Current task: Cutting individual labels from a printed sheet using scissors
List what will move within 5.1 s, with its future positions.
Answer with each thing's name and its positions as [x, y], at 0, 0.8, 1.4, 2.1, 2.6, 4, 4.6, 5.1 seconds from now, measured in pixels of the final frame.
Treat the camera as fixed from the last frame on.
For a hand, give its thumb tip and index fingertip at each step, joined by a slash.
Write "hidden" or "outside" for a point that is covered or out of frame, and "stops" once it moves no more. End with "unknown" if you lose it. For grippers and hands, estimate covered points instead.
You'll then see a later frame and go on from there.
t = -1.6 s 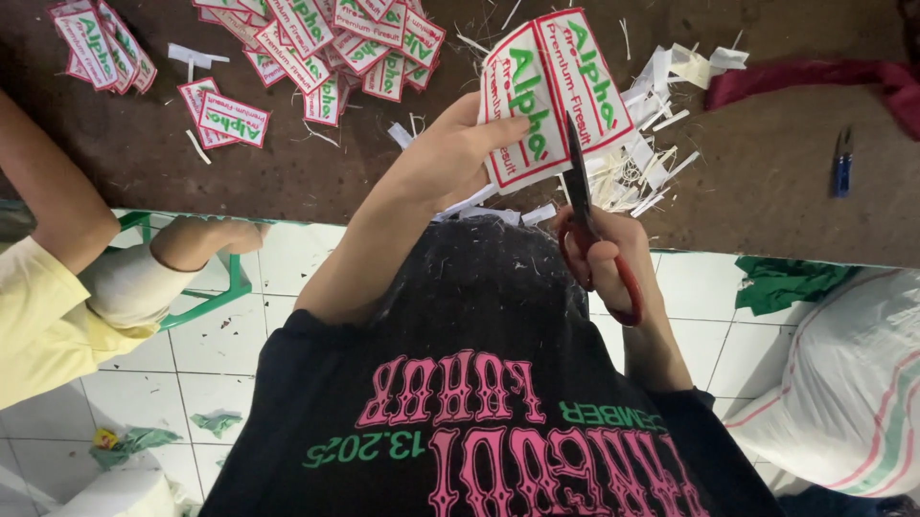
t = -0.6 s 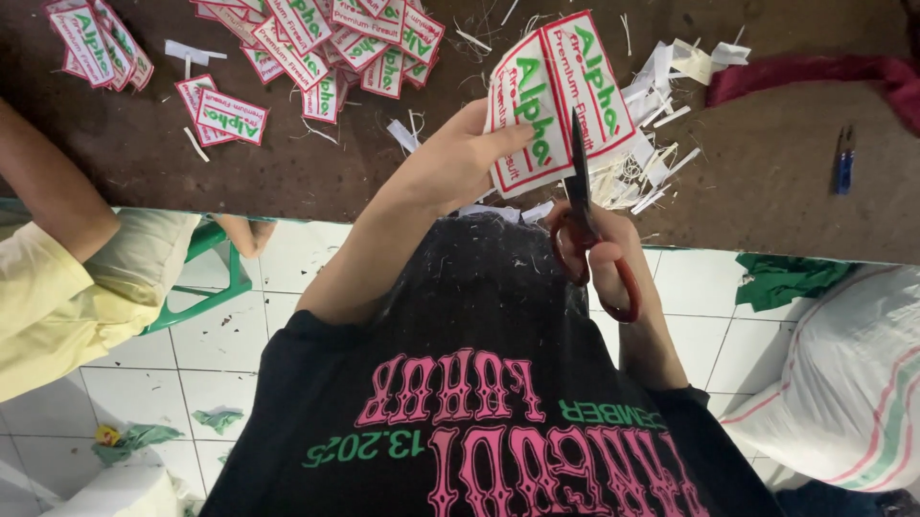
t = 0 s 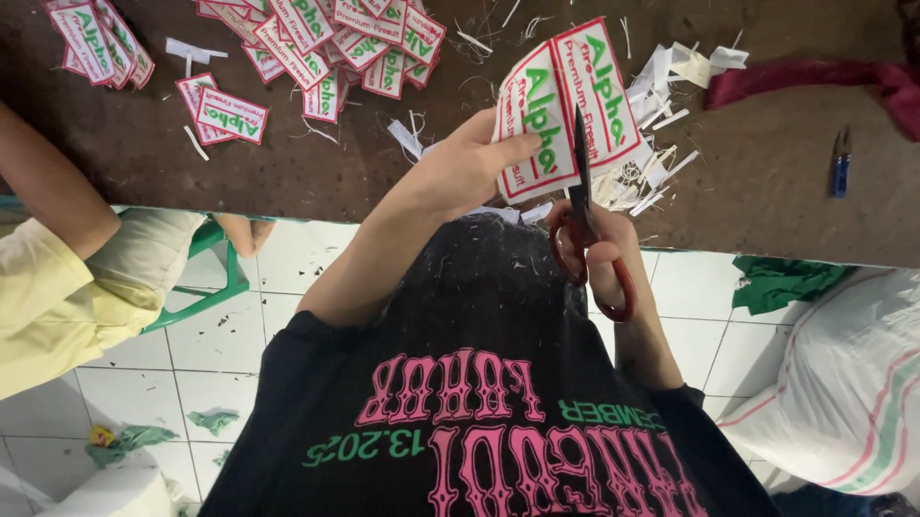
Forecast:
red-handled scissors: [582, 213] [574, 206] [580, 202] [582, 204] [582, 199] [575, 208] [578, 210] [585, 187]
strip of printed Alpha labels: [569, 109] [572, 112] [570, 113] [566, 127] [556, 116] [595, 104] [609, 120] [649, 150]
left hand: [539, 143]/[555, 127] [569, 120]/[559, 98] [573, 131]/[558, 107] [561, 134]/[569, 127] [559, 121]/[545, 103] [556, 127]/[528, 136] [560, 145]/[529, 152] [568, 143]/[544, 144]
right hand: [612, 260]/[544, 226] [592, 241]/[540, 209] [604, 238]/[537, 224] [616, 241]/[546, 225] [606, 231]/[543, 223] [587, 238]/[554, 253] [600, 237]/[555, 248] [588, 192]/[542, 186]

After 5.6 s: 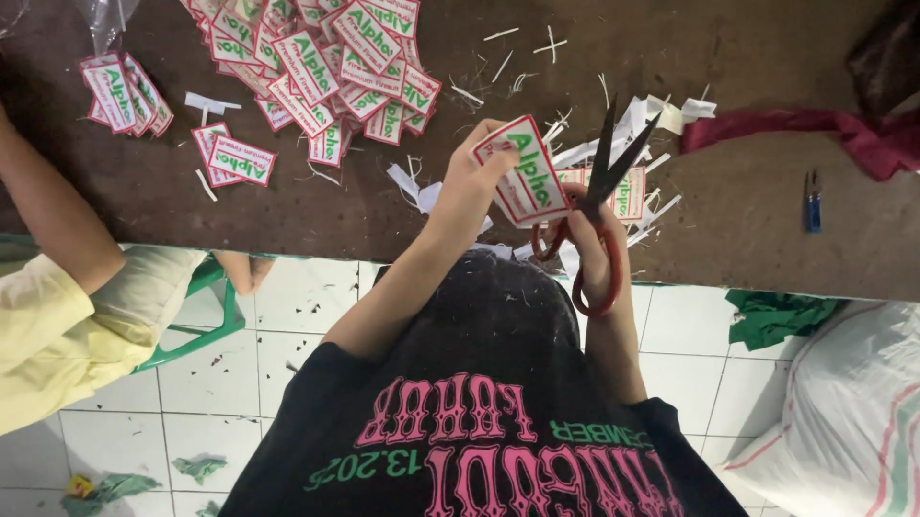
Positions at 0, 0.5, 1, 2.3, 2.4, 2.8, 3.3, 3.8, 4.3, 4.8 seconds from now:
red-handled scissors: [592, 204] [626, 208] [620, 214] [579, 231] stops
single Alpha label: [523, 172] [551, 210] [543, 197] [509, 166] [509, 165] [509, 167] [510, 177] [507, 181] [507, 188] [512, 200]
left hand: [520, 149]/[521, 141] [558, 218]/[577, 158] [564, 216]/[572, 201] [538, 193]/[557, 162] [534, 195]/[555, 166] [543, 190]/[562, 158] [548, 191]/[560, 160] [547, 189]/[556, 161] [544, 193]/[549, 166] [549, 200]/[550, 178]
right hand: [575, 211]/[561, 186] [578, 223]/[586, 181] [574, 225]/[586, 187] [587, 290]/[537, 236] [585, 286]/[540, 234] [600, 284]/[540, 243] [591, 286]/[530, 239] [584, 283]/[532, 256] [584, 272]/[538, 262] [594, 274]/[538, 254]

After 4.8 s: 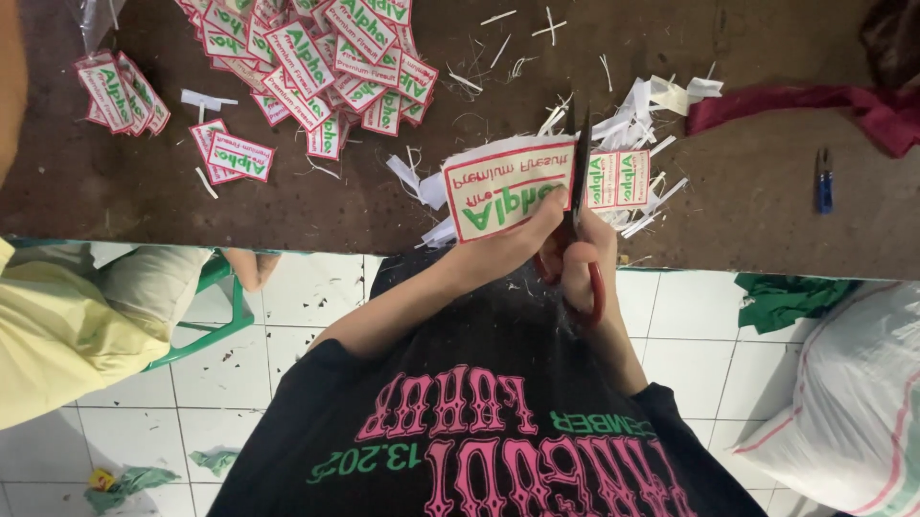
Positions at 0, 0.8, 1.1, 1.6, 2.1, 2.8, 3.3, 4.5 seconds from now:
single Alpha label: [509, 187] [499, 151] [488, 144] [484, 101] [511, 120] [506, 119] [516, 126] [525, 155]
left hand: [547, 186]/[548, 163] [540, 162]/[541, 146] [540, 159]/[540, 145] [516, 143]/[514, 144] [536, 157]/[531, 175] [533, 160]/[532, 169] [543, 171]/[543, 182] [557, 177]/[558, 164]
right hand: [593, 260]/[537, 241] [570, 241]/[530, 211] [550, 251]/[532, 211] [594, 259]/[556, 221] [585, 260]/[543, 228] [578, 256]/[543, 235] [583, 255]/[540, 236] [588, 265]/[535, 236]

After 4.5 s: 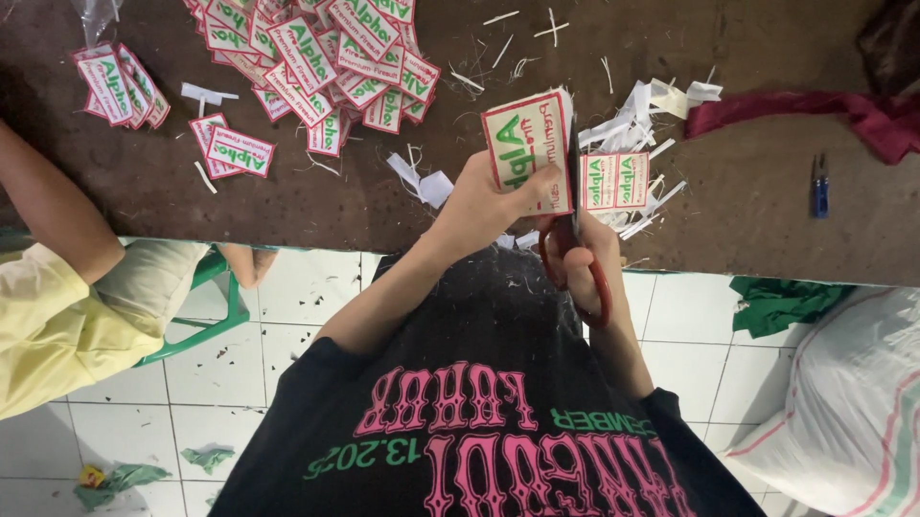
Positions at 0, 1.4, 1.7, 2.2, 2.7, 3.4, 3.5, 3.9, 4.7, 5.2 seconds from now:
red-handled scissors: [572, 223] [575, 222] [573, 225] [571, 221] [573, 221] [586, 200] [593, 205] [610, 228] [616, 244] [617, 243]
single Alpha label: [529, 154] [535, 171] [536, 180] [533, 178] [537, 191] [534, 190] [522, 183] [520, 196] [530, 216] [532, 215]
left hand: [560, 177]/[561, 164] [558, 153]/[547, 135] [558, 164]/[549, 156] [553, 148]/[547, 142] [562, 156]/[550, 160] [554, 159]/[549, 155] [536, 148]/[532, 149] [550, 191]/[550, 181] [558, 227]/[573, 213] [560, 226]/[574, 214]
right hand: [590, 264]/[537, 235] [594, 254]/[536, 235] [591, 258]/[538, 245] [586, 242]/[543, 245] [591, 251]/[540, 247] [609, 232]/[542, 221] [605, 239]/[557, 209] [574, 287]/[607, 198] [586, 312]/[622, 214] [590, 320]/[625, 216]

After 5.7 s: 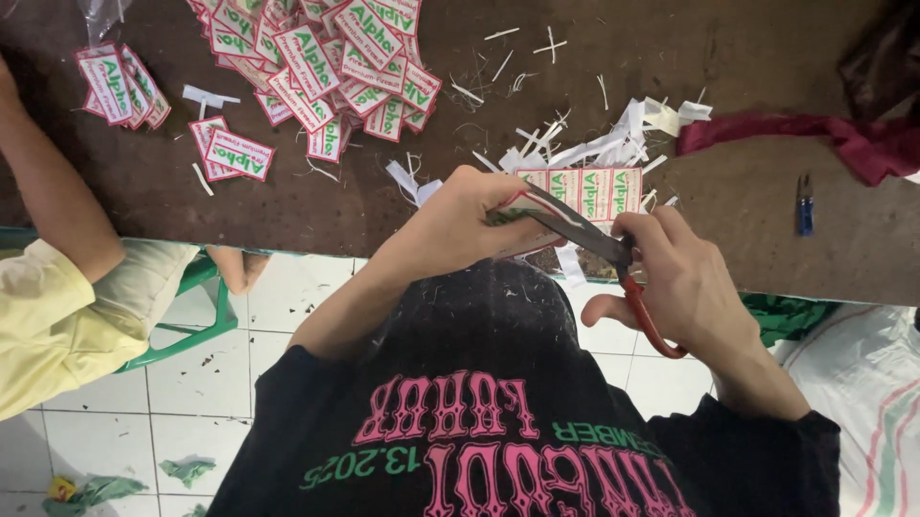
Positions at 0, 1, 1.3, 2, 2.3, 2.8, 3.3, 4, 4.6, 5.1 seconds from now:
red-handled scissors: [612, 251] [609, 245] [601, 245] [594, 222] [615, 238] [615, 275] [601, 276] [604, 240] [611, 242] [603, 240]
strip of printed Alpha labels: [579, 194] [579, 194] [579, 194] [579, 194] [579, 194] [597, 184] [630, 153] [666, 122] [723, 117] [666, 138]
single Alpha label: [532, 220] [535, 222] [536, 230] [508, 173] [408, 81] [405, 69] stops
left hand: [555, 228]/[569, 217] [560, 222]/[568, 209] [567, 229]/[561, 228] [503, 144]/[523, 123] [399, 60]/[358, 22] [535, 228]/[554, 187] [582, 162]/[589, 152] [559, 115]/[575, 120] [591, 144]/[603, 127] [593, 149]/[610, 133]
right hand: [583, 319]/[623, 224] [573, 313]/[616, 231] [565, 324]/[604, 227] [588, 235]/[564, 214] [603, 246]/[594, 233] [598, 275]/[609, 272] [610, 270]/[575, 274] [579, 253]/[590, 241] [623, 278]/[578, 237] [619, 283]/[569, 244]

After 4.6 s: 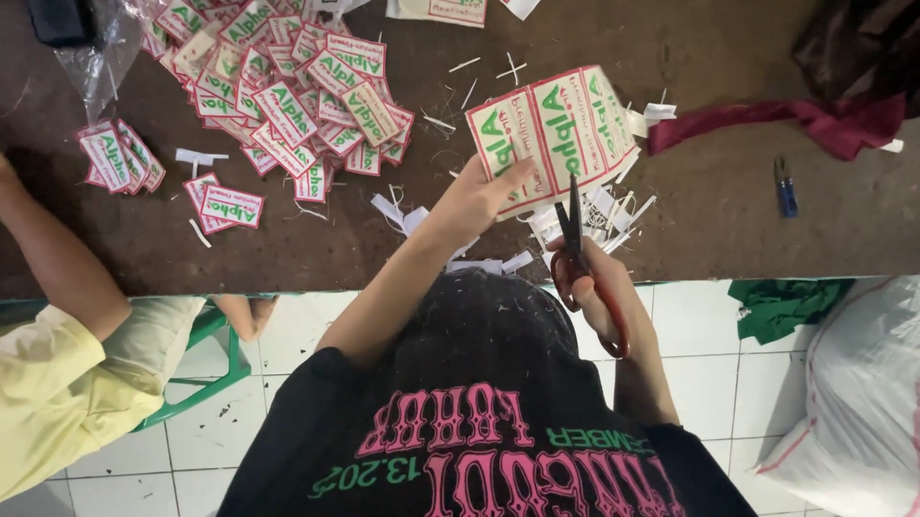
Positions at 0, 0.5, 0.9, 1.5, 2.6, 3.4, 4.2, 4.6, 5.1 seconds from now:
red-handled scissors: [574, 250] [564, 248] [561, 245] [558, 246] [563, 244] [557, 249] [561, 249] [556, 242] [553, 237]
strip of printed Alpha labels: [553, 138] [520, 162] [506, 155] [520, 151] [527, 168] [507, 175] [512, 184] [505, 200] [502, 196]
left hand: [538, 162]/[549, 145] [538, 166]/[554, 149] [531, 168]/[548, 149] [530, 171]/[545, 151] [549, 187]/[556, 167] [534, 169]/[523, 177] [544, 173]/[537, 178] [543, 183]/[536, 189] [545, 177]/[535, 185]
right hand: [584, 282]/[546, 249] [578, 287]/[537, 256] [575, 278]/[534, 255] [563, 271]/[532, 259] [562, 268]/[531, 254] [556, 274]/[531, 283] [557, 269]/[540, 275] [570, 267]/[533, 267] [565, 253]/[534, 273]

